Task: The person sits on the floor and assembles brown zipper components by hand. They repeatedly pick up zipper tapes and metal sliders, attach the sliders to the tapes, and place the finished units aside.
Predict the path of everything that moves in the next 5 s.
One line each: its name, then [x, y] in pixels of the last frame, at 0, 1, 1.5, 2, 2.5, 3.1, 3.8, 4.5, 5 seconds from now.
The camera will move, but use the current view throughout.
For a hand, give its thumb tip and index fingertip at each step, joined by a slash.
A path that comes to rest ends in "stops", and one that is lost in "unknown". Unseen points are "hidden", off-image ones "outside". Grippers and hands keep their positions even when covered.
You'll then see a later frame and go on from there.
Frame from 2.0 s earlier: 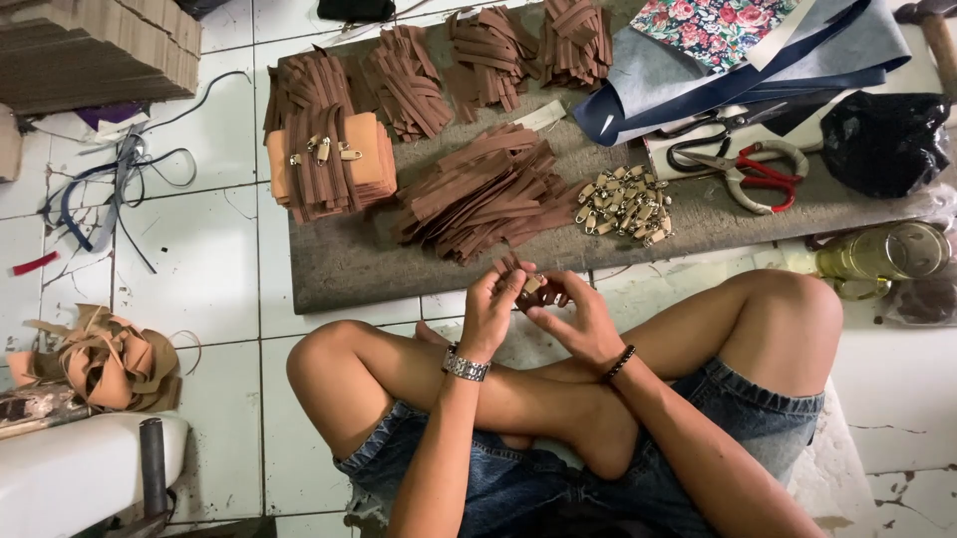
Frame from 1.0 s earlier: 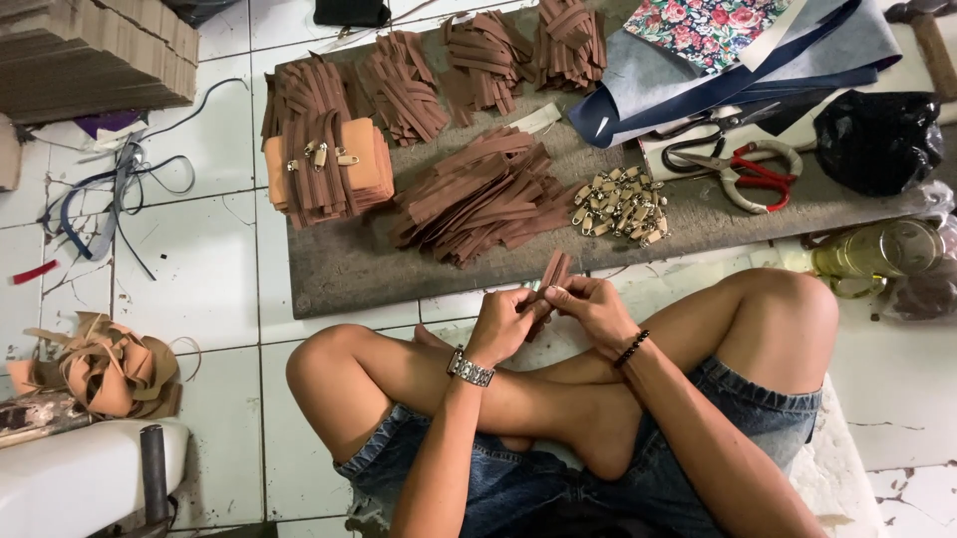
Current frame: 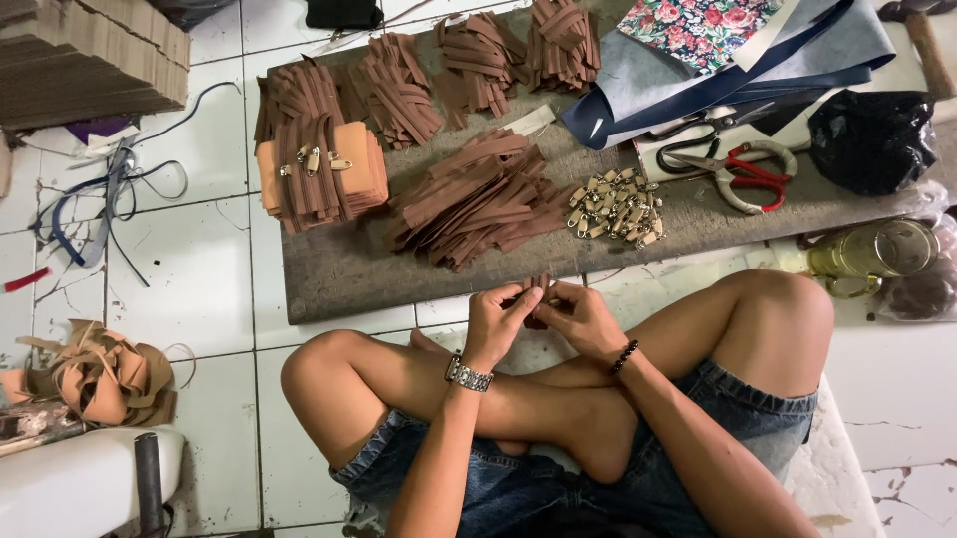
brown zipper tape: [535, 299] [515, 304] [516, 308] [516, 306] [522, 296] [516, 303] [510, 299] [532, 321] [528, 320]
gold metal zipper slider: hidden [547, 316] [548, 313] [547, 313] [551, 309] [550, 310] [553, 300] [556, 289] [547, 291]
left hand: [532, 294]/[534, 298] [501, 269]/[507, 266] [500, 269]/[501, 269] [506, 269]/[504, 270] [536, 291]/[525, 279] [502, 269]/[505, 269] [501, 271]/[500, 267] [544, 304]/[540, 303] [546, 312]/[542, 310]
right hand: [531, 306]/[540, 312] [529, 326]/[533, 325] [530, 322]/[535, 326] [531, 321]/[536, 325] [530, 318]/[537, 317] [530, 318]/[535, 321] [540, 316]/[530, 312] [563, 283]/[559, 275] [550, 292]/[551, 284]

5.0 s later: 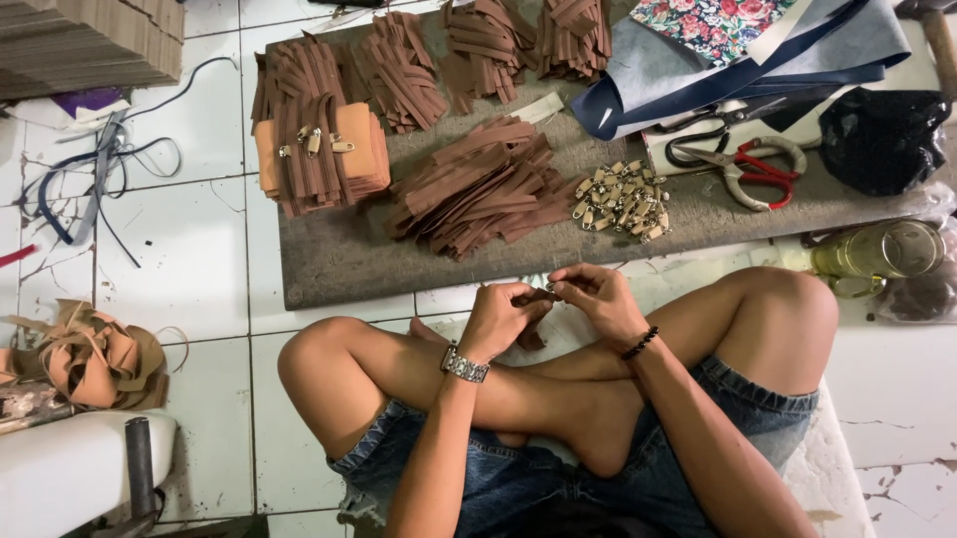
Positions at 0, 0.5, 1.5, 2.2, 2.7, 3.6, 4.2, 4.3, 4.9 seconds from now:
left hand: [549, 307]/[545, 305] [548, 297]/[543, 298] [546, 291]/[540, 295] [545, 291]/[544, 293] [544, 293]/[542, 298] [539, 284]/[538, 288] [539, 289]/[540, 287] [538, 290]/[541, 289] [537, 297]/[540, 295]

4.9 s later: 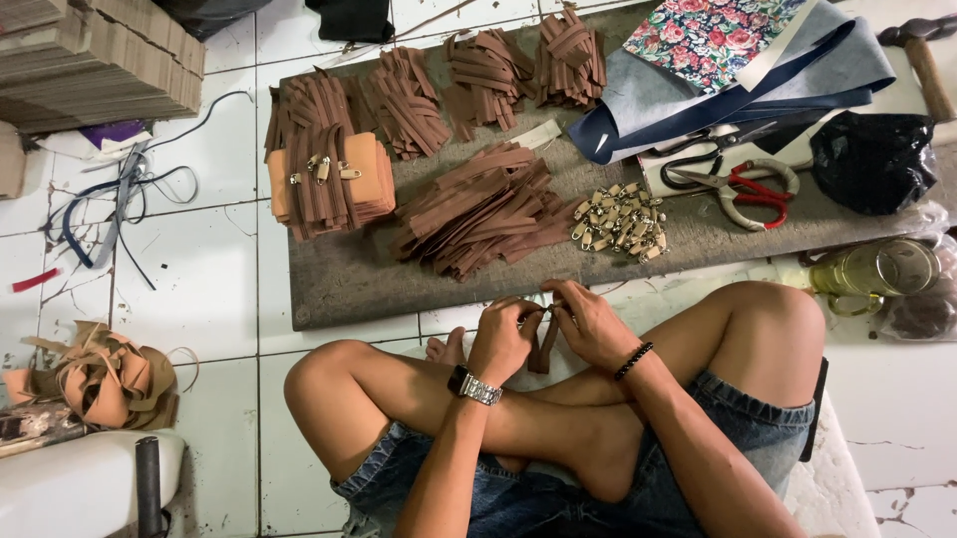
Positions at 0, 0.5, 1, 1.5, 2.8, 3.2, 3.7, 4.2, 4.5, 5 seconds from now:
brown zipper tape: [541, 338] [541, 341] [541, 341] [539, 337] [539, 331] [538, 328] [540, 329] [537, 318] stops
gold metal zipper slider: [549, 308] [548, 312] [548, 312] [546, 307] hidden [544, 298] [542, 294] [541, 291] [536, 291] [540, 300]
left hand: [535, 316]/[537, 314] [539, 320]/[538, 319] [543, 321]/[542, 323] [551, 318]/[550, 323] [546, 316]/[551, 323] [547, 309]/[550, 325] [549, 312]/[555, 326] [537, 297]/[543, 306] [544, 296]/[546, 295] [546, 300]/[551, 309]
right hand: [558, 309]/[542, 285] [555, 312]/[539, 295] [558, 313]/[538, 289] [554, 306]/[546, 281] [548, 303]/[547, 303] [548, 300]/[546, 291] [548, 301]/[547, 299] [542, 300]/[544, 288] [545, 298]/[550, 297] [546, 293]/[546, 284]

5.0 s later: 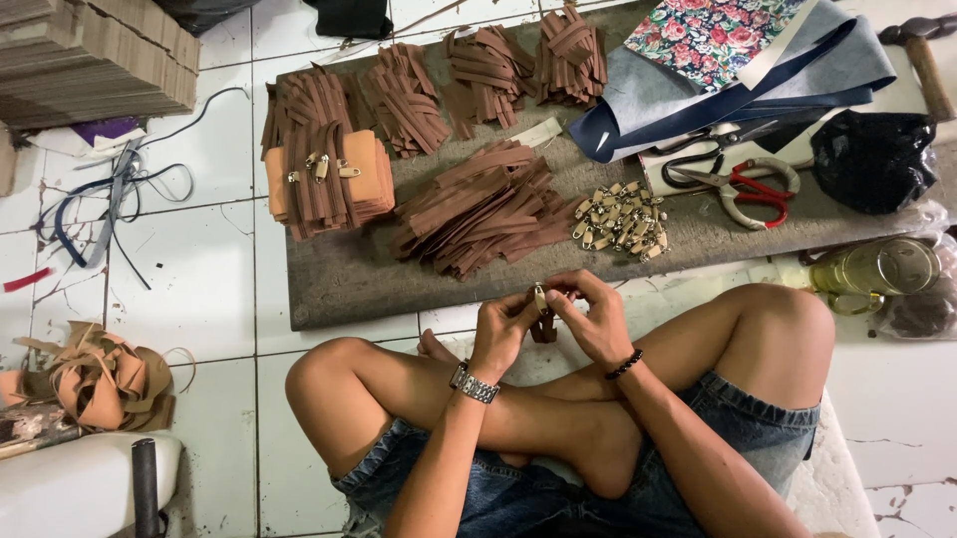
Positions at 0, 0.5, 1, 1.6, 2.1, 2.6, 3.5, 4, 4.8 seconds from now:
brown zipper tape: [543, 320] [545, 327] [546, 323] [544, 324] [546, 325] [544, 325] [534, 316] [531, 311] [526, 305]
left hand: [546, 298]/[550, 306] [551, 311]/[555, 323] [552, 308]/[556, 319] [552, 306]/[552, 324] [553, 306]/[556, 323] [548, 307]/[553, 320] [544, 307]/[544, 315] [543, 308]/[545, 317] [536, 304]/[527, 322]

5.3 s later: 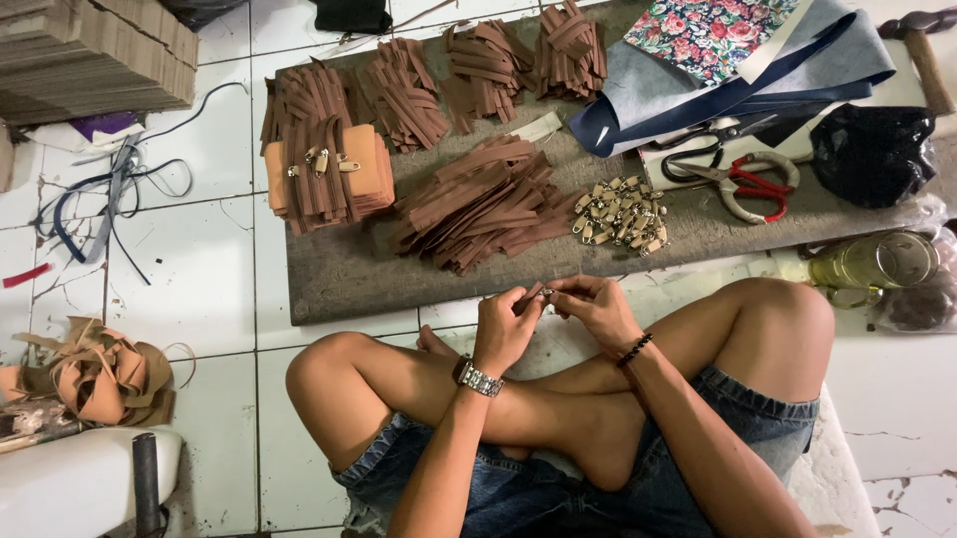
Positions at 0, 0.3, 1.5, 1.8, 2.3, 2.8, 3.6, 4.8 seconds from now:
brown zipper tape: [528, 302] [540, 313] stops
left hand: [537, 301]/[526, 321] [537, 291]/[539, 296] [543, 303]/[544, 306] [546, 304]/[546, 307] [542, 299]/[549, 311] [550, 299]/[553, 306] [547, 297]/[554, 302] [545, 306]/[555, 311]

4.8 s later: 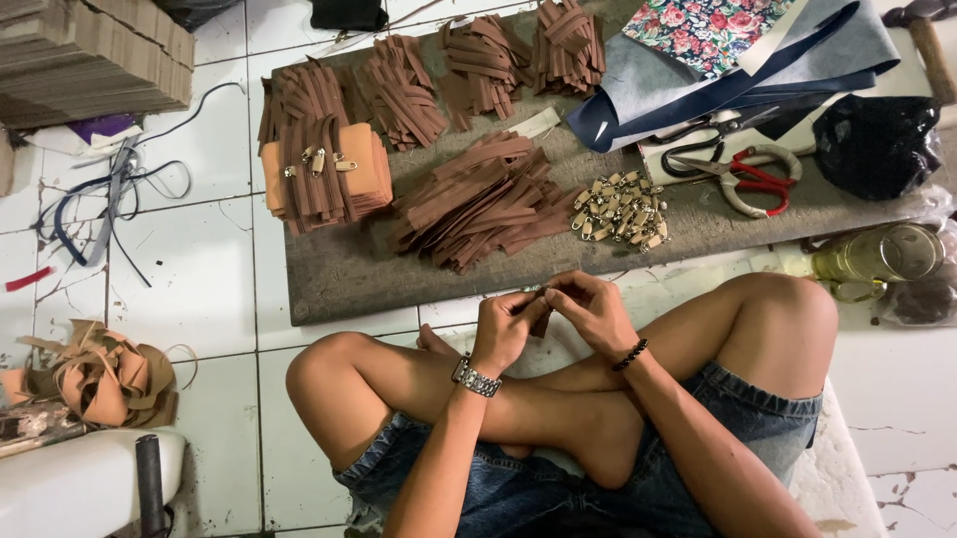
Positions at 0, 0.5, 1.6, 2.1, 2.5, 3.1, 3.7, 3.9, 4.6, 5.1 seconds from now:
gold metal zipper slider: hidden hidden hidden hidden hidden [526, 289] [541, 302] stops
left hand: [544, 302]/[554, 307] [546, 289]/[554, 294] [542, 295]/[551, 299] [547, 295]/[552, 313] [547, 292]/[549, 316] [529, 287]/[532, 279] [545, 296]/[554, 297] [545, 295]/[555, 296] [539, 299]/[550, 295] [536, 296]/[549, 293]
right hand: [549, 291]/[547, 286] [542, 288]/[541, 278] [544, 285]/[542, 284] [546, 288]/[545, 287] [546, 288]/[544, 288] [533, 296]/[537, 307] [545, 288]/[542, 283] stops

